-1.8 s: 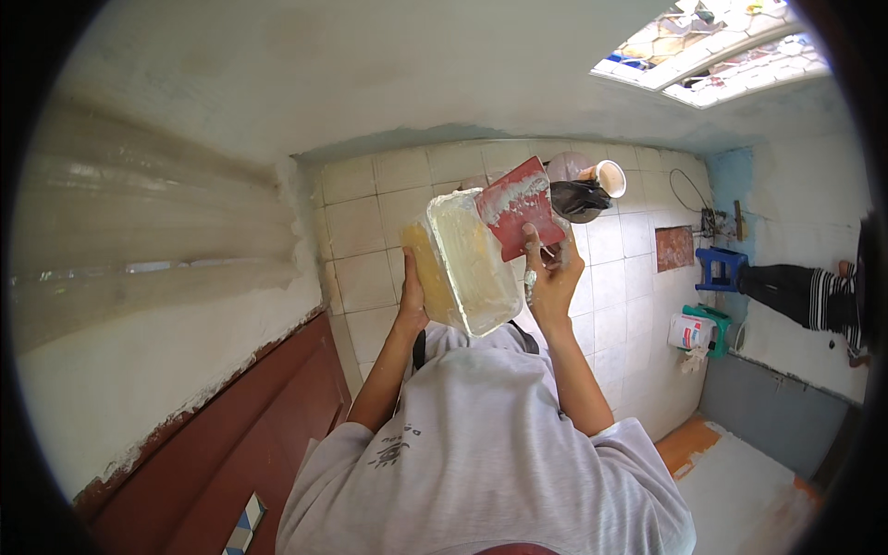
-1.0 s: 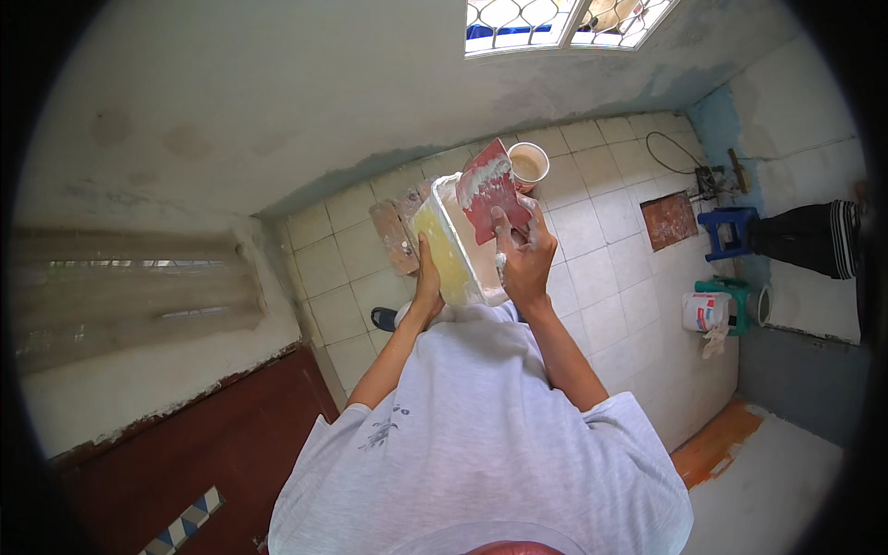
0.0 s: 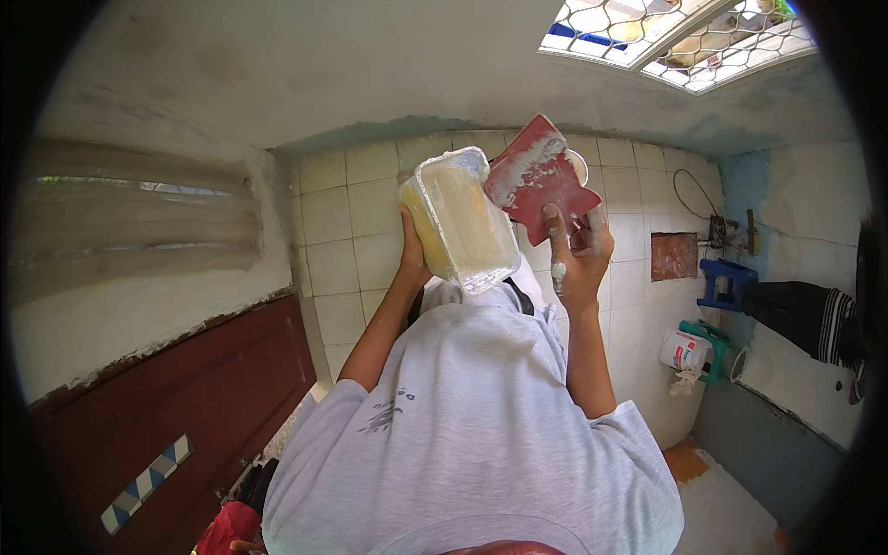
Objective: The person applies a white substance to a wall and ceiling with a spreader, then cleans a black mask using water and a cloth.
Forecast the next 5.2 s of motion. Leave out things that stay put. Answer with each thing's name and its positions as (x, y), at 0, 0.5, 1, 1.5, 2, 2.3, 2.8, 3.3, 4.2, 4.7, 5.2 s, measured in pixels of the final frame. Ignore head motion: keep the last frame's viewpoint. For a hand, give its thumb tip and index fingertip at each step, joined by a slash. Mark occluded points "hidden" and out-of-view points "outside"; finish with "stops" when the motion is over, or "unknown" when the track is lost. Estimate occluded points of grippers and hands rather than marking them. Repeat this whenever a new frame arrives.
rectangular plastic tub: (459, 222) (443, 227) (458, 224) (465, 206) stops
red putty spreader: (538, 179) (450, 207) (464, 210) (471, 200) stops
left hand: (402, 206)/(442, 197) (403, 222)/(437, 211) (418, 213)/(443, 211) (445, 205)/(443, 213) (449, 219)/(440, 220) (447, 220)/(441, 224) (443, 223)/(441, 228) (438, 225)/(437, 230) (546, 199)/(540, 202) stops
right hand: (545, 210)/(558, 191) (466, 224)/(466, 204) (482, 221)/(483, 219) (481, 220)/(486, 210) (478, 226)/(479, 202) (474, 233)/(477, 211) (469, 240)/(474, 214) (476, 244)/(478, 219) (577, 208)/(573, 206) (569, 197)/(560, 193) (553, 206)/(544, 202)

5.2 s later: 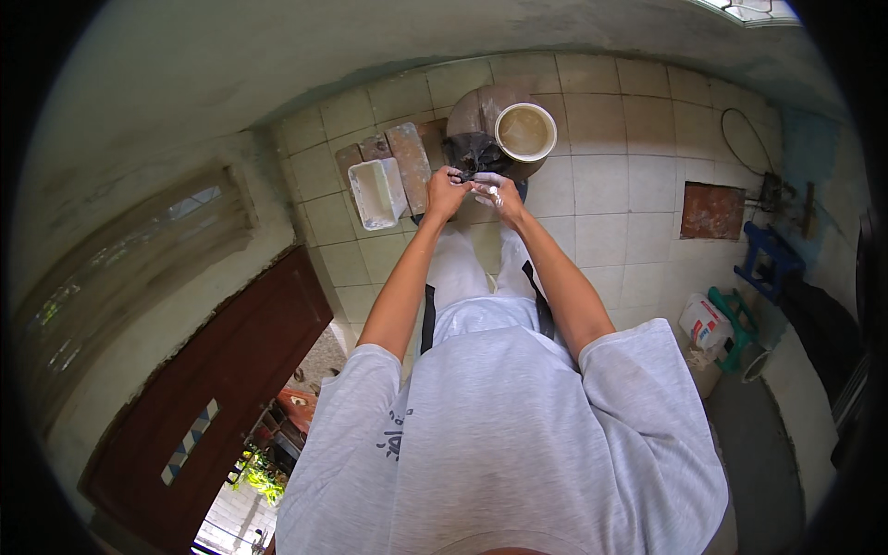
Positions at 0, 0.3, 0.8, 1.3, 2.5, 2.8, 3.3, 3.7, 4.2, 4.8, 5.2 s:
black plastic bag: (473, 155) (472, 159) (472, 168) (436, 173) (345, 287) (339, 282) (354, 335) (349, 344) (352, 262) (393, 241) (409, 230)
left hand: (471, 178)/(458, 175) (451, 165)/(454, 172) (440, 185)/(445, 186) (373, 254)/(384, 251) (342, 334)/(346, 314) (337, 340)/(343, 320) (344, 267)/(381, 249) (354, 280)/(404, 271) (343, 249)/(381, 258) (393, 282)/(408, 262) (416, 273)/(420, 257)
right hand: (475, 185)/(473, 176) (476, 184)/(468, 176) (514, 176)/(507, 165) (461, 171)/(500, 143) (339, 305)/(353, 294) (338, 311)/(351, 307) (278, 453)/(294, 427) (268, 487)/(266, 438) (268, 318)/(277, 249) (345, 187)/(364, 158) (359, 181)/(375, 157)

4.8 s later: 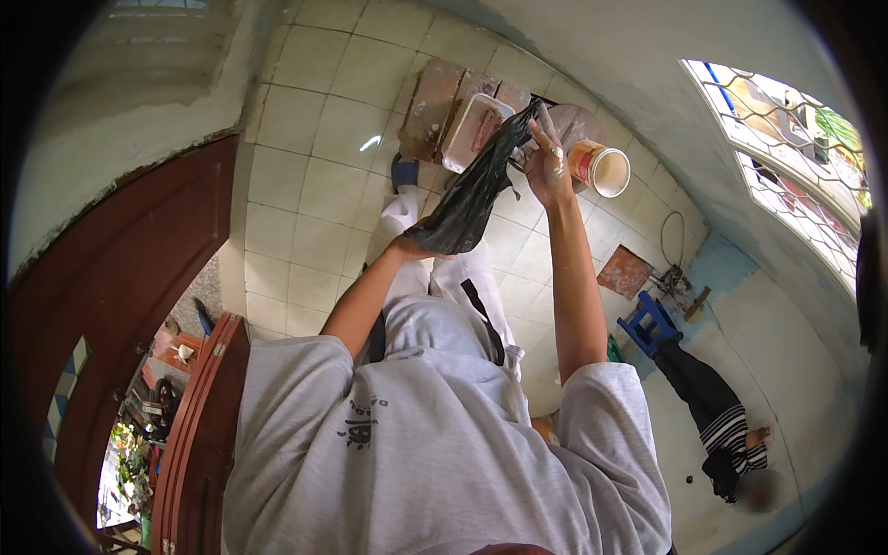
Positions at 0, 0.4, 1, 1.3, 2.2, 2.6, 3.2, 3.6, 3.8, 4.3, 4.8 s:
black plastic bag: (472, 194) (475, 188) (474, 185) (477, 185) (481, 186) (483, 187) (486, 186) (489, 184) stops
left hand: (442, 237)/(458, 221) (451, 235)/(457, 219) (458, 226)/(468, 218) (468, 221)/(475, 215) (460, 213)/(475, 211) (468, 216)/(479, 212) (468, 216)/(478, 204) (470, 212)/(479, 202) stops
right hand: (537, 126)/(538, 107) (516, 122)/(517, 107) (513, 117)/(503, 106) (503, 118)/(493, 107) (496, 120)/(490, 107) (498, 122)/(490, 109) (508, 122)/(500, 108) (519, 122)/(512, 111) (522, 124)/(518, 114) (522, 126)/(518, 115) (530, 122)/(522, 109)

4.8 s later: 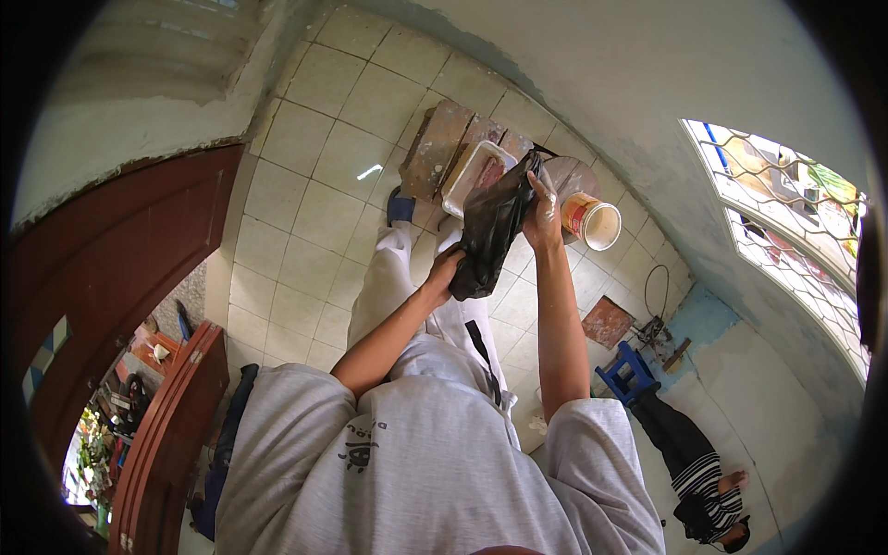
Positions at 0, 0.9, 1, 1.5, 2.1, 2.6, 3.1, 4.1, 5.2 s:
black plastic bag: (491, 230) (495, 226) (494, 226) (492, 227) (492, 223) (492, 220) (494, 218) (499, 207) (508, 198)
left hand: (465, 250)/(474, 242) (475, 254)/(484, 247) (476, 255)/(484, 247) (477, 255)/(481, 236) (478, 252)/(481, 230) (480, 248)/(484, 225) (480, 245)/(478, 222) (485, 235)/(484, 214) (498, 224)/(508, 207)
right hand: (531, 174)/(525, 160) (526, 166)/(521, 152) (524, 166)/(520, 152) (523, 165)/(517, 156) (525, 163)/(520, 151) (520, 169)/(513, 152) (517, 162)/(509, 153) (519, 149)/(508, 146) (525, 143)/(517, 138)

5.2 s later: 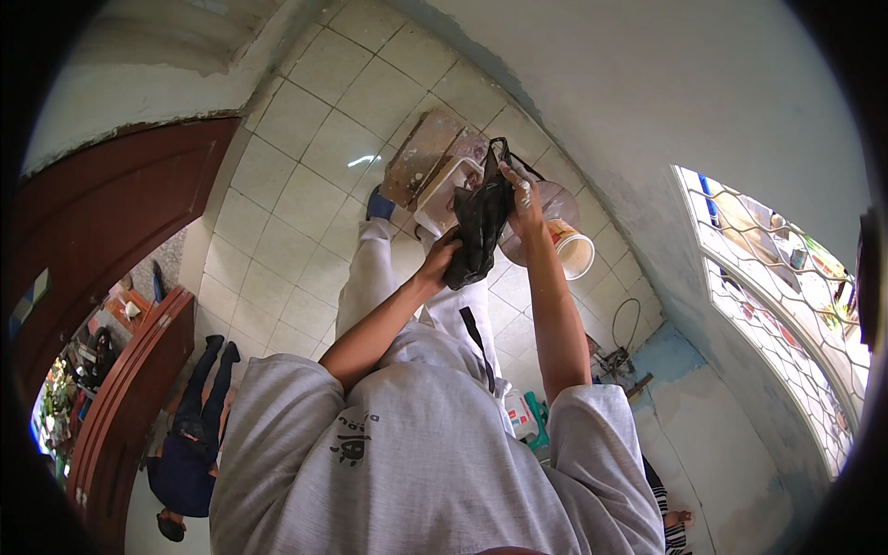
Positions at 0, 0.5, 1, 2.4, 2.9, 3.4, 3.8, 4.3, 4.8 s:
black plastic bag: (480, 219) (476, 224) (461, 237) (447, 244) (442, 249) (434, 252) stops
left hand: (466, 243)/(479, 227) (458, 248)/(471, 236) (444, 253)/(456, 243) (438, 253)/(451, 237) (436, 248)/(449, 239) (426, 228)/(447, 237) (430, 232)/(444, 234) (430, 230)/(446, 232) (432, 218)/(449, 232)
right hand: (505, 168)/(500, 160) (499, 173)/(491, 171) (489, 190)/(483, 182) (471, 210)/(466, 200) (465, 227)/(459, 229) (433, 247)/(447, 245) (433, 259)/(441, 254) (435, 257)/(444, 253) (435, 256)/(446, 248)

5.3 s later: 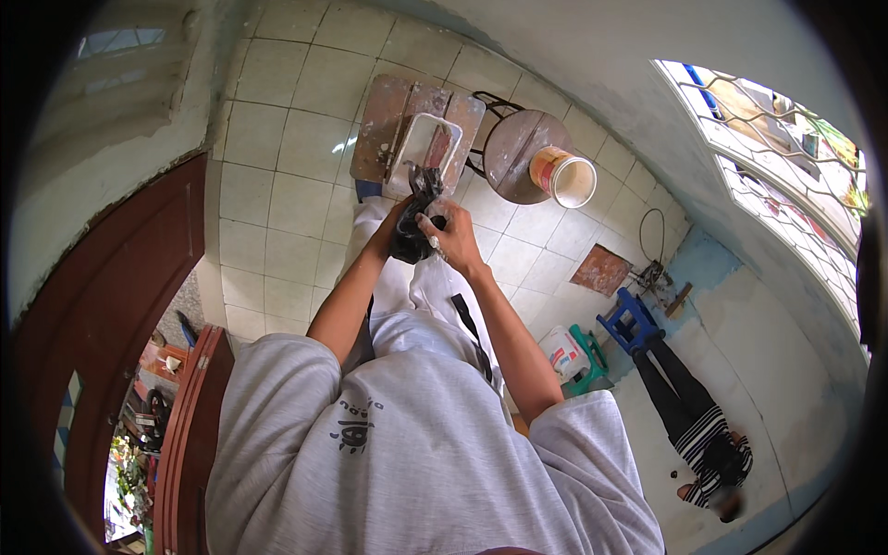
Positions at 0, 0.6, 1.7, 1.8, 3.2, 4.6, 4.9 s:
left hand: (413, 196)/(432, 198) (409, 198)/(430, 202) (400, 196)/(422, 201) (400, 196)/(422, 201) (394, 200)/(419, 202) (400, 194)/(424, 190) (406, 189)/(424, 183)
right hand: (421, 220)/(428, 218) (427, 215)/(437, 223) (417, 210)/(421, 212) (417, 210)/(422, 212) (409, 215)/(418, 224) (409, 210)/(419, 216) (415, 202)/(424, 206)

